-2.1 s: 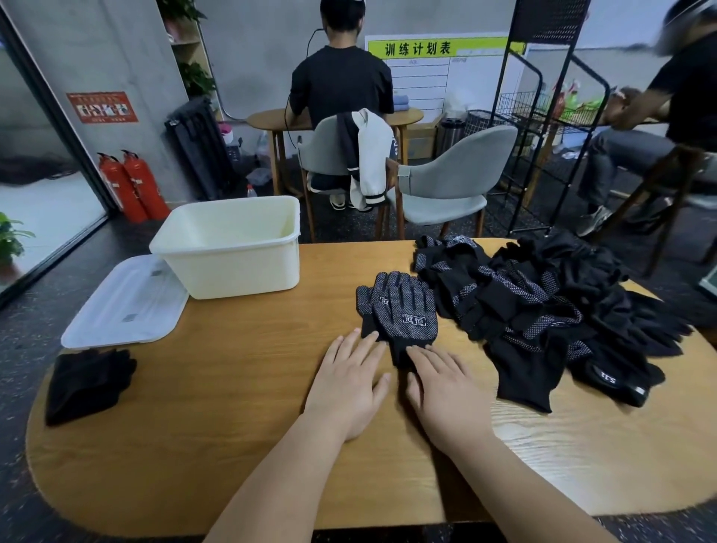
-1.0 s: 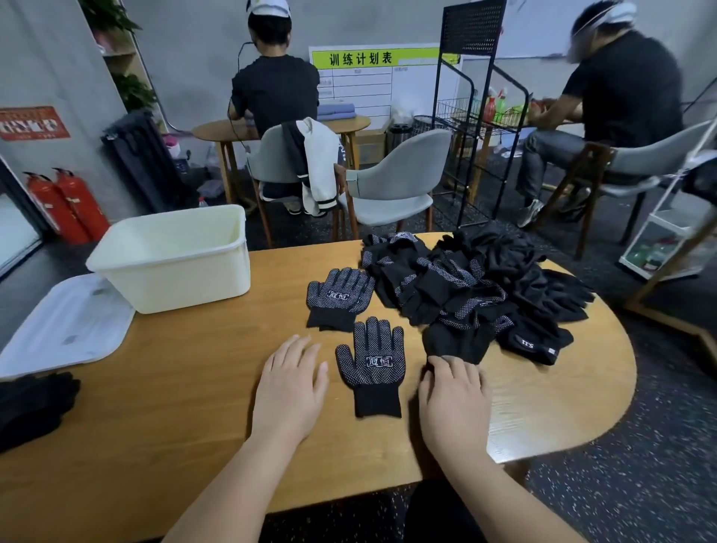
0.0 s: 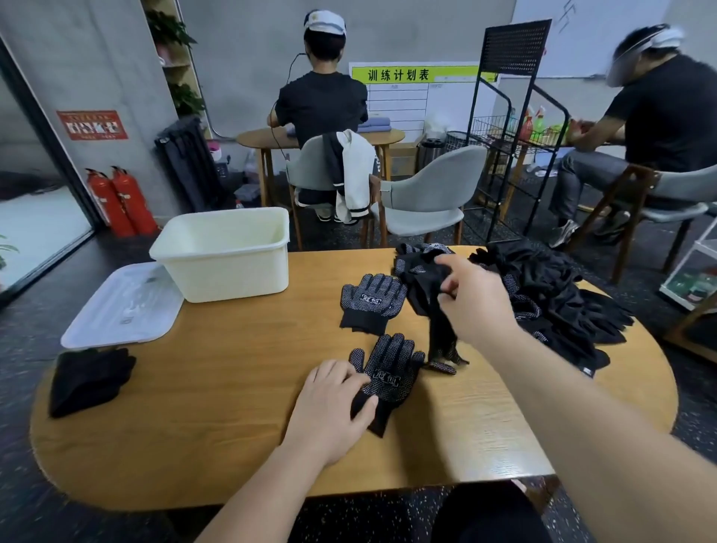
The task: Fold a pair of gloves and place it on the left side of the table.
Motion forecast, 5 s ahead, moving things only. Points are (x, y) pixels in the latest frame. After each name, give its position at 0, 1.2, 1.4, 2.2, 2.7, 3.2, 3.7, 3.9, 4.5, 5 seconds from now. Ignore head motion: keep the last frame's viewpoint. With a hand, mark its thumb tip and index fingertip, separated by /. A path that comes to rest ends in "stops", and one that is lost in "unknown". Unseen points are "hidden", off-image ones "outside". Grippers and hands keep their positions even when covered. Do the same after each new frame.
black dotted grip glove: (388, 378) (379, 380) (382, 383) (379, 386) (379, 386) (366, 378) (382, 390) (378, 385) (383, 404) (377, 398)
black dotted grip glove: hidden (470, 296) (470, 296) (407, 300) (322, 303) (300, 363) (314, 382) (311, 382) (308, 398) (304, 390)
black dotted grip glove: (437, 308) (364, 309) stops
left hand: (374, 394)/(369, 379) (375, 396)/(370, 384) (378, 399)/(372, 388) (361, 383)/(354, 351) (276, 371)/(266, 351) (305, 387)/(306, 359) (332, 388)/(332, 366) (338, 389)/(325, 354) (322, 418)/(328, 418) (327, 417)/(326, 408)
right hand: (445, 296)/(436, 262) (420, 349)/(416, 336) (433, 346)/(447, 333) (414, 281)/(402, 271) (336, 261)/(326, 249) (359, 391)/(352, 370) (365, 397)/(381, 363) (367, 386)/(380, 347) (390, 407)/(384, 404) (376, 424)/(374, 413)

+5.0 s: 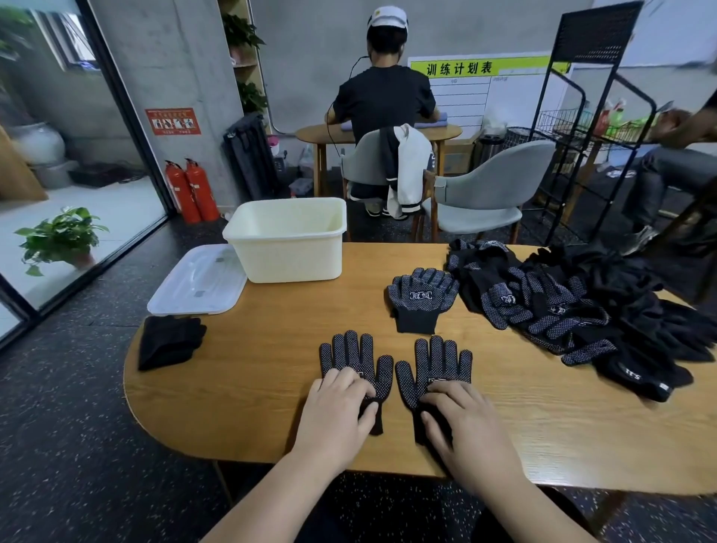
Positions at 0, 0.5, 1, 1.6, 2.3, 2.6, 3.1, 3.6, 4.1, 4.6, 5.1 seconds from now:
black dotted grip glove: (435, 383) (431, 372) (422, 403) (422, 403) (422, 403) hidden hidden hidden hidden hidden hidden
black dotted grip glove: (355, 372) (363, 374) (372, 374) (451, 357) (440, 374) (438, 377) (440, 383) (438, 383) (425, 384) (420, 391) (432, 405)
left hand: (376, 400)/(376, 391) (372, 387)/(372, 389) (368, 385)/(369, 378) (404, 391)/(403, 365) (426, 419)/(408, 371) (427, 424)/(402, 356) (426, 427)/(412, 372) (420, 411)/(411, 377) (425, 426)/(408, 383) (411, 402)/(400, 382) (422, 417)/(416, 393)
right hand: (425, 413)/(423, 402) (407, 415)/(410, 401) (404, 403)/(403, 388) (459, 308)/(452, 275) (443, 428)/(436, 413) (449, 414)/(441, 404) (447, 441)/(439, 430) (443, 409)/(432, 396) (415, 370)/(424, 344) (398, 383)/(415, 344) (439, 396)/(445, 366)

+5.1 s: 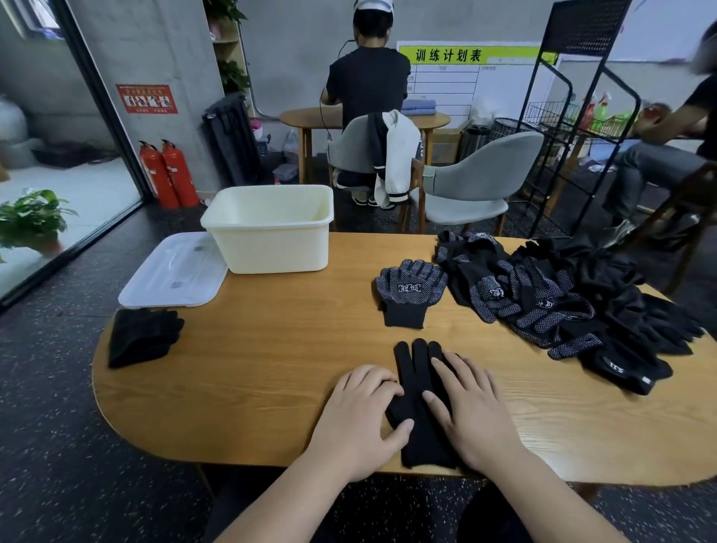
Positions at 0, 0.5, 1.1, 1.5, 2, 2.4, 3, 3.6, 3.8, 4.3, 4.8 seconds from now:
black dotted grip glove: hidden hidden hidden hidden (424, 398) (432, 389) (441, 380) (431, 384) (416, 398) (363, 399) (260, 381)
black dotted grip glove: (421, 401) (420, 393) (421, 387) (421, 384) (419, 390) (425, 387) (431, 379) (423, 378) (409, 390) (367, 387) (283, 371)
left hand: (412, 415)/(404, 389) (415, 418)/(409, 381) (408, 419)/(409, 393) (395, 418)/(410, 399) (402, 405)/(404, 395) (410, 388)/(403, 358) (421, 405)/(420, 370) (424, 421)/(419, 377) (397, 404)/(394, 377) (357, 391)/(351, 359) (271, 376)/(265, 348)
right hand: (429, 391)/(433, 360) (432, 405)/(432, 377) (423, 441)/(424, 424) (426, 425)/(430, 414) (429, 425)/(429, 406) (440, 396)/(446, 391) (452, 382)/(455, 371) (434, 385)/(432, 358) (434, 394)/(430, 378) (389, 408)/(383, 376) (292, 417)/(296, 370)

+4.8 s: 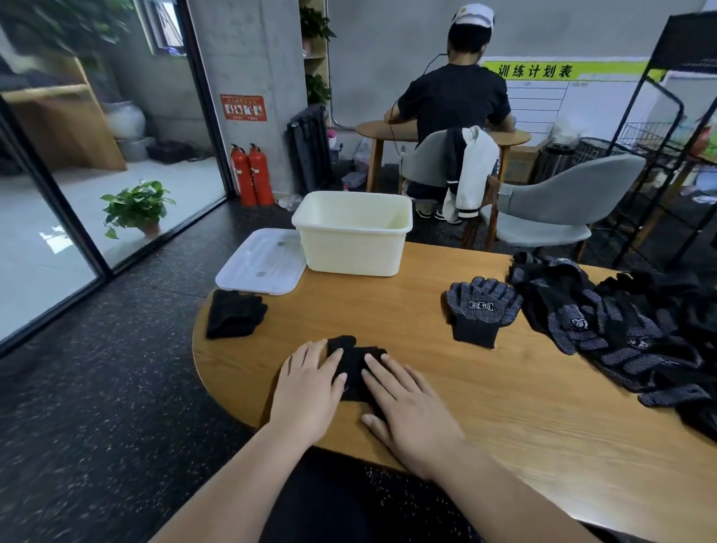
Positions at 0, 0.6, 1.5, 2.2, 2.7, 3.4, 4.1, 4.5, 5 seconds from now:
black dotted grip glove: (355, 369) (306, 329) (288, 315) (285, 311) (231, 304) hidden hidden hidden hidden
black dotted grip glove: (355, 367) (310, 331) (290, 320) (288, 315) (236, 308) (245, 304) (236, 311) stops
left hand: (343, 369)/(339, 343) (266, 335)/(247, 311) (266, 339)/(262, 329) (268, 305)/(275, 289) (215, 308)/(214, 294) (238, 307)/(227, 284) (389, 343)/(383, 313) (447, 362)/(444, 333) (449, 368)/(447, 349)
right hand: (363, 412)/(367, 368) (305, 366)/(315, 329) (292, 341)/(296, 319) (288, 337)/(287, 319) (232, 321)/(234, 297) (261, 320)/(264, 292) (411, 355)/(418, 325) (456, 369)/(464, 342) (480, 369)/(489, 345)

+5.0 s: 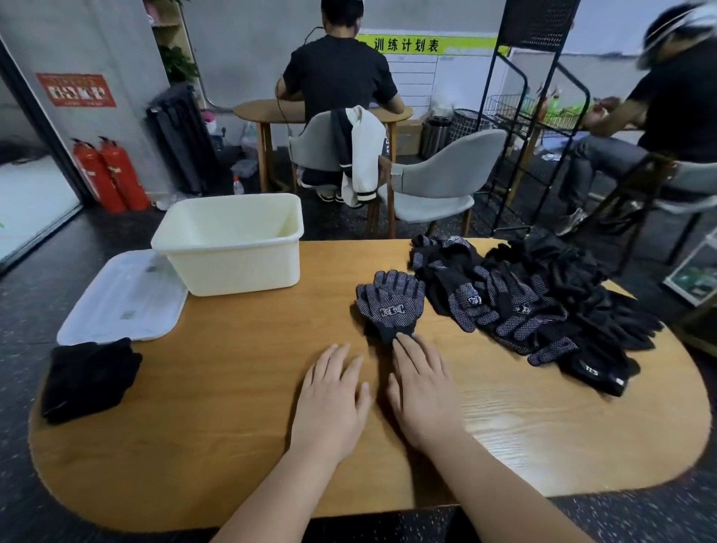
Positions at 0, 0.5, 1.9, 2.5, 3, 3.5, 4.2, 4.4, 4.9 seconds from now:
black dotted grip glove: (391, 307) (411, 363) (435, 398) (435, 398) (435, 398) (429, 378) (430, 396) (423, 402) (417, 396)
black dotted grip glove: (459, 296) (459, 296) (454, 289) (451, 291) (367, 318) (367, 344) (333, 391) (339, 398) (340, 393)
left hand: (364, 382)/(360, 358) (365, 392)/(367, 373) (413, 410)/(408, 381) (408, 406)/(401, 379) (390, 403)/(376, 356) (374, 399)/(365, 387) (351, 438)/(351, 407) (356, 411)/(348, 372) (367, 391)/(342, 351)
right hand: (394, 374)/(399, 344) (432, 398)/(442, 414) (434, 309)/(451, 293) (435, 317)/(451, 295) (384, 338)/(371, 334) (421, 396)/(414, 389) (409, 434)/(404, 412) (402, 412)/(401, 374) (391, 390)/(405, 349)

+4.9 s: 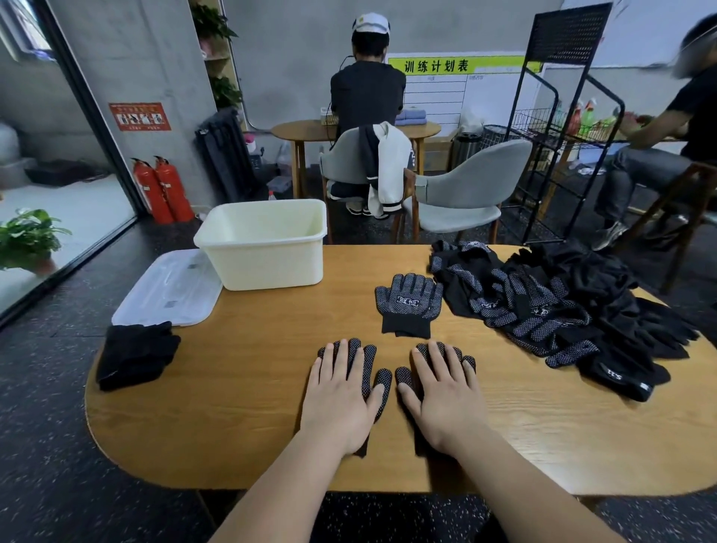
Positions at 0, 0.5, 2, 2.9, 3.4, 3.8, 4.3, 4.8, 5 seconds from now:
black dotted grip glove: (428, 386) (426, 397) (431, 394) (438, 440) (438, 440) (438, 440) hidden hidden hidden
black dotted grip glove: (354, 381) (354, 394) (348, 400) (441, 391) (428, 360) (432, 382) (435, 392) stops
left hand: (380, 379)/(358, 342) (377, 394)/(362, 355) (366, 415)/(366, 408) (390, 412)/(390, 390) (415, 430)/(404, 390) (422, 437)/(403, 387) (426, 444)/(403, 386) (425, 446)/(406, 381) (425, 449)/(409, 391)
right hand: (403, 379)/(419, 343) (410, 390)/(415, 354) (397, 439)/(403, 419) (450, 333)/(441, 324) (437, 390)/(425, 379) (452, 393)/(443, 382) (449, 440)/(437, 428) (444, 458)/(430, 444) (445, 433)/(428, 414)

